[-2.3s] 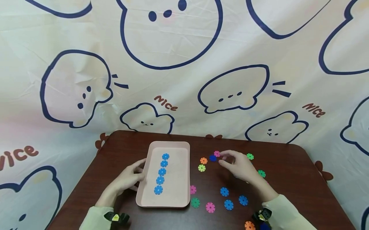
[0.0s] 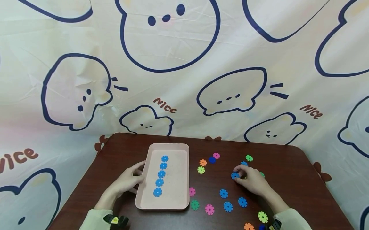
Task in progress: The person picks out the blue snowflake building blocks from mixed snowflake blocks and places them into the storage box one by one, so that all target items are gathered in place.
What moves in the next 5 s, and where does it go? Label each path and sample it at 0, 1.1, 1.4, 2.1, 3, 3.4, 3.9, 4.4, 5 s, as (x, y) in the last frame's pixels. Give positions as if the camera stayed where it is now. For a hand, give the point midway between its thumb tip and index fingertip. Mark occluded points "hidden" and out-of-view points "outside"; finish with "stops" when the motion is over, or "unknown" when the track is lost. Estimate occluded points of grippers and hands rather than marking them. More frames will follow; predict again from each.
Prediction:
blue snowflake block: (235, 176) (213, 172) (200, 173) (178, 187) (176, 191) stops
right hand: (230, 176) (208, 171) (195, 172) (172, 187) (172, 186) (181, 180) (199, 179) (213, 184) (219, 191)

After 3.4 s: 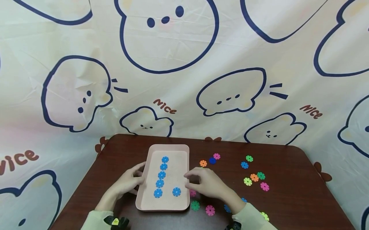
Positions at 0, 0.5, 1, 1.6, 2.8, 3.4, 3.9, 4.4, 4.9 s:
blue snowflake block: (224, 194) (224, 194) (224, 194) (224, 194) (223, 194) (220, 193) (211, 188) (196, 181) (183, 178)
right hand: (181, 181) (199, 179) (213, 185) (219, 191) (218, 195) (216, 193) (207, 187) (192, 181) (179, 179)

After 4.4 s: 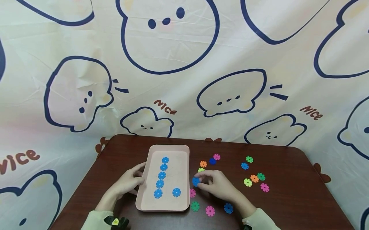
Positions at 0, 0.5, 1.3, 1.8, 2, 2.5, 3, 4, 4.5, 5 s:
blue snowflake block: (196, 181) (183, 179) (177, 180) stops
right hand: (192, 182) (179, 179) (172, 181) (174, 178) (177, 177) (193, 176) (210, 182) (223, 205) (225, 208) (223, 209)

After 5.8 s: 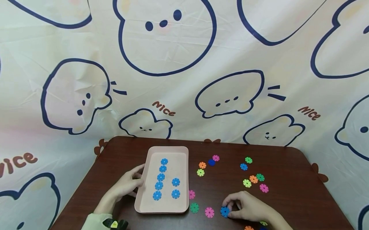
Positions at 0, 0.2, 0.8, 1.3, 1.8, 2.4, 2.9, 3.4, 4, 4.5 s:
blue snowflake block: (225, 211) (224, 211) (213, 193) (197, 177) (183, 169) (177, 171) stops
right hand: (222, 212) (221, 211) (210, 192) (194, 176) (179, 168) (173, 171) (174, 171) (180, 170) (200, 172) (221, 180)

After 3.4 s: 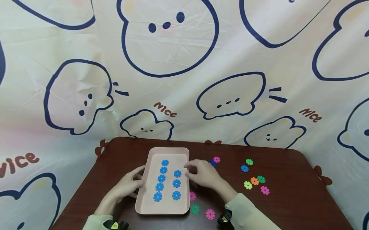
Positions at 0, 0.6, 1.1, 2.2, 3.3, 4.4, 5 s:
blue snowflake block: (243, 208) (243, 208) (243, 208) (243, 207) (242, 207) (208, 178) (187, 165)
right hand: (181, 171) (201, 173) (222, 182) (238, 207) (237, 207) (203, 177) (183, 165)

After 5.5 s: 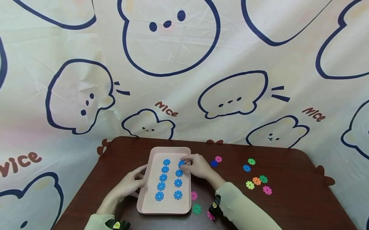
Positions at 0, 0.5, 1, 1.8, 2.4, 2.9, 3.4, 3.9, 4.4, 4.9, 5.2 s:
blue snowflake block: (247, 168) (247, 168) (247, 168) (247, 168) (247, 167) (247, 167) (247, 168) (246, 167) (245, 167) (237, 165) (225, 162)
right hand: (177, 163) (175, 165) (178, 161) (198, 159) (229, 161) (241, 165) (243, 168) (242, 168) (241, 167) (234, 164) (221, 162)

